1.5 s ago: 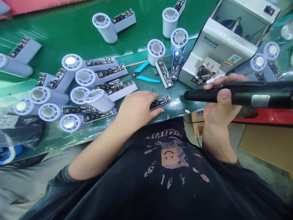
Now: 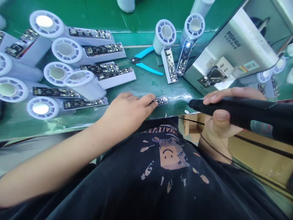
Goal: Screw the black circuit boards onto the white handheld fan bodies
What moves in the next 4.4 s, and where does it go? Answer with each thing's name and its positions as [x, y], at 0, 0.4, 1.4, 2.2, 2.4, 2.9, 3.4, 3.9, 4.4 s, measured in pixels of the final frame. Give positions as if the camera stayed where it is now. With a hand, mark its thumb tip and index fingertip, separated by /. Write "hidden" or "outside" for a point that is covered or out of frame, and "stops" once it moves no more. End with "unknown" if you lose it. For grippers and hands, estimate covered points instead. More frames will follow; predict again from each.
black electric screwdriver: [247, 114] [251, 119] outside outside outside outside hidden outside outside
left hand: [141, 107]/[154, 104] [141, 106]/[153, 105] [140, 111]/[155, 111] [141, 112]/[158, 113] [141, 112]/[157, 112] stops
right hand: [212, 108]/[214, 100] [205, 117]/[230, 91] unknown

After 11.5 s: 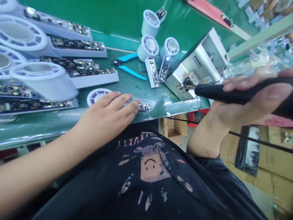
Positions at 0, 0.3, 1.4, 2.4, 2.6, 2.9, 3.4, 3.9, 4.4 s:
black electric screwdriver: [247, 95] [247, 83] [158, 73] [126, 66] [115, 70] [117, 64] [202, 72] [249, 76] [242, 77]
left hand: [128, 110]/[138, 109] [131, 114]/[136, 109] [135, 119]/[138, 108] [137, 117]/[137, 107] [135, 117]/[137, 108] stops
right hand: [288, 91]/[288, 78] [262, 66]/[261, 61] unknown

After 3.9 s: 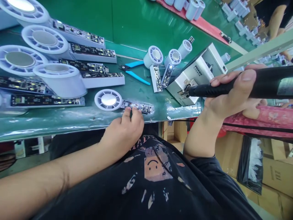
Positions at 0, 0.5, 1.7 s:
black electric screwdriver: [243, 85] [237, 86] [127, 81]
right hand: [251, 73]/[248, 70] [245, 72]/[245, 69] unknown

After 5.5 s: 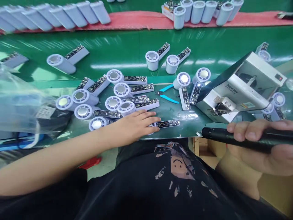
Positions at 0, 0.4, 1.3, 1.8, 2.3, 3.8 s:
black electric screwdriver: [250, 137] [256, 138] [274, 117] [247, 120] [219, 124] [233, 123]
left hand: [142, 131]/[157, 129] [155, 132]/[164, 125] [163, 137]/[176, 130] [163, 136]/[176, 131] [167, 131]/[172, 124] [166, 130]/[171, 124]
right hand: [285, 148]/[283, 128] [288, 147]/[287, 129] outside unknown

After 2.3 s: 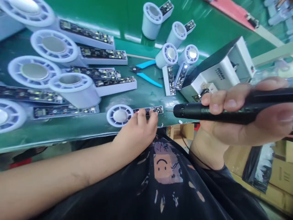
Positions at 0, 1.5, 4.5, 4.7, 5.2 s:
black electric screwdriver: [236, 111] [240, 111] [214, 125] [256, 129] [274, 104]
white fan body with black circuit board: [134, 114] [132, 115] [132, 111] [124, 106] [126, 106]
left hand: [149, 121]/[154, 113] [148, 120]/[153, 113] [144, 120]/[148, 115] [137, 117]/[146, 112] [147, 122]/[151, 110]

